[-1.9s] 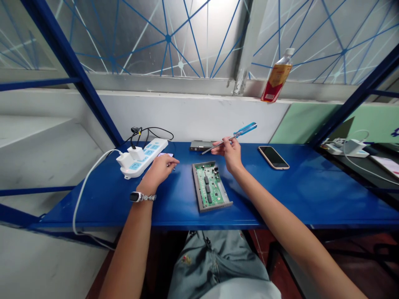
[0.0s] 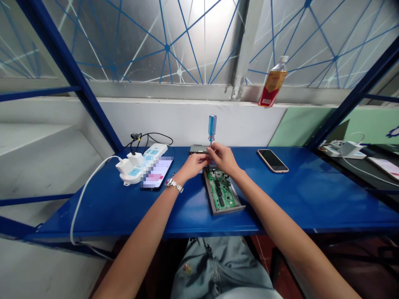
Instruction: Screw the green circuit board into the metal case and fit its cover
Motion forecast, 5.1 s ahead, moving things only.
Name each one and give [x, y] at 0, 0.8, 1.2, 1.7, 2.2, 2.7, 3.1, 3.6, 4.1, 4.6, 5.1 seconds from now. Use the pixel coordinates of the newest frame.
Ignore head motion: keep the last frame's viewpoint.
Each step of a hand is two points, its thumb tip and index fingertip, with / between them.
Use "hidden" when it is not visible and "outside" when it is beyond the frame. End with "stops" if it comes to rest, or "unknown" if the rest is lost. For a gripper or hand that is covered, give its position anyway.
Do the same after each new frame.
right hand: [207, 149]/[211, 155] [205, 139]/[214, 144] [206, 140]/[206, 143] [206, 139]/[215, 144] [208, 140]/[210, 144] [206, 141]/[214, 143] [208, 142]/[205, 142] [209, 140]/[208, 142] [207, 142]/[208, 139] [207, 141]/[205, 141] [206, 148]/[207, 149]

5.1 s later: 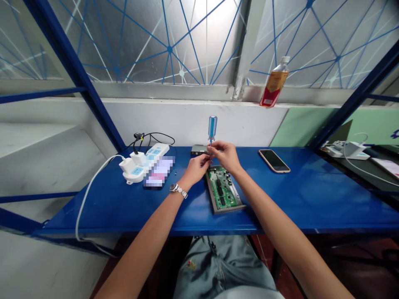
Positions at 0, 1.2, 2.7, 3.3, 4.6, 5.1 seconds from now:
blue-handled screwdriver: [211, 139] [211, 139] [213, 138] [218, 138] [239, 140] [248, 140]
left hand: [212, 162]/[213, 160] [211, 162]/[212, 162] [211, 162]/[212, 162] [210, 162]/[212, 162] [206, 158]/[206, 158] [179, 172]/[181, 172]
right hand: [208, 148]/[209, 149] [206, 152]/[211, 151] [209, 152]/[210, 153] [212, 148]/[212, 151] [231, 137]/[232, 143] [240, 139]/[241, 142]

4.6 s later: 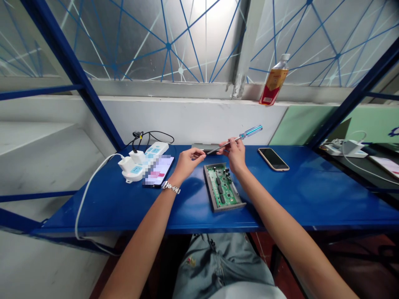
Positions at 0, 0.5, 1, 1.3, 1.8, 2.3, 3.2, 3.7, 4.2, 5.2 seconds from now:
blue-handled screwdriver: [238, 138] [247, 139] [243, 140] [243, 139] [246, 140] [253, 160] [255, 153] [238, 134] [224, 131] [223, 136]
left hand: [206, 156]/[205, 156] [178, 170]/[181, 170] [175, 170]/[180, 169] [178, 171]/[180, 168] [200, 169]/[202, 166] [217, 205]/[215, 193] [225, 167]/[224, 168] [215, 161]/[214, 161] [218, 160]/[220, 159] [217, 161]/[218, 160]
right hand: [231, 136]/[232, 141] [240, 137]/[240, 140] [235, 138]/[237, 142] [235, 139]/[237, 142] [237, 140]/[238, 144] [248, 156]/[248, 159] [247, 154]/[250, 156] [233, 138]/[234, 142] [220, 131]/[221, 139] [219, 135]/[222, 143]

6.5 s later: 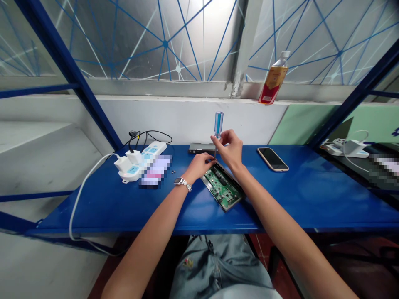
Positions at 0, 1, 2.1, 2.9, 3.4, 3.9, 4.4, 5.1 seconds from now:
right hand: [213, 137]/[221, 140] [214, 138]/[220, 136] [215, 136]/[215, 136] [214, 138]/[217, 134] [212, 143]/[219, 146] [212, 144]/[214, 143] [213, 144]/[213, 147] [213, 145]/[212, 146]

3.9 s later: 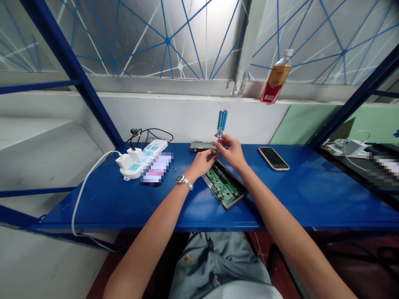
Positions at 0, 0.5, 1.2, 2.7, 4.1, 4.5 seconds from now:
blue-handled screwdriver: [220, 133] [219, 133] [218, 133] [219, 133] [237, 133] [244, 135]
right hand: [213, 143]/[215, 142] [215, 143]/[214, 145] [215, 143]/[213, 145] [214, 145]/[214, 148] [230, 135]/[231, 137] [235, 134]/[237, 138]

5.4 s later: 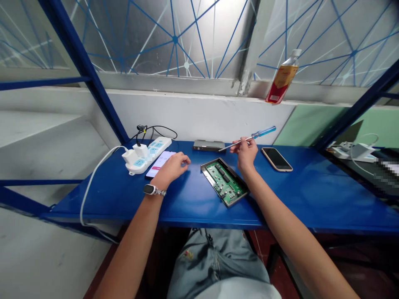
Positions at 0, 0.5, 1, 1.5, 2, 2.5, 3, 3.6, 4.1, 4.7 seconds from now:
blue-handled screwdriver: [251, 137] [247, 138] [243, 134] [228, 133] [214, 133] stops
left hand: [186, 166]/[190, 166] [175, 168]/[179, 166] [199, 168]/[202, 164] [207, 163]/[212, 164] [207, 163]/[211, 164] [210, 160]/[213, 161] stops
right hand: [242, 135]/[244, 140] [238, 137]/[239, 141] [234, 136]/[234, 140] [220, 142]/[220, 142] [209, 144]/[210, 144] [210, 145]/[208, 143] [210, 146]/[207, 143] [206, 136]/[219, 143] stops

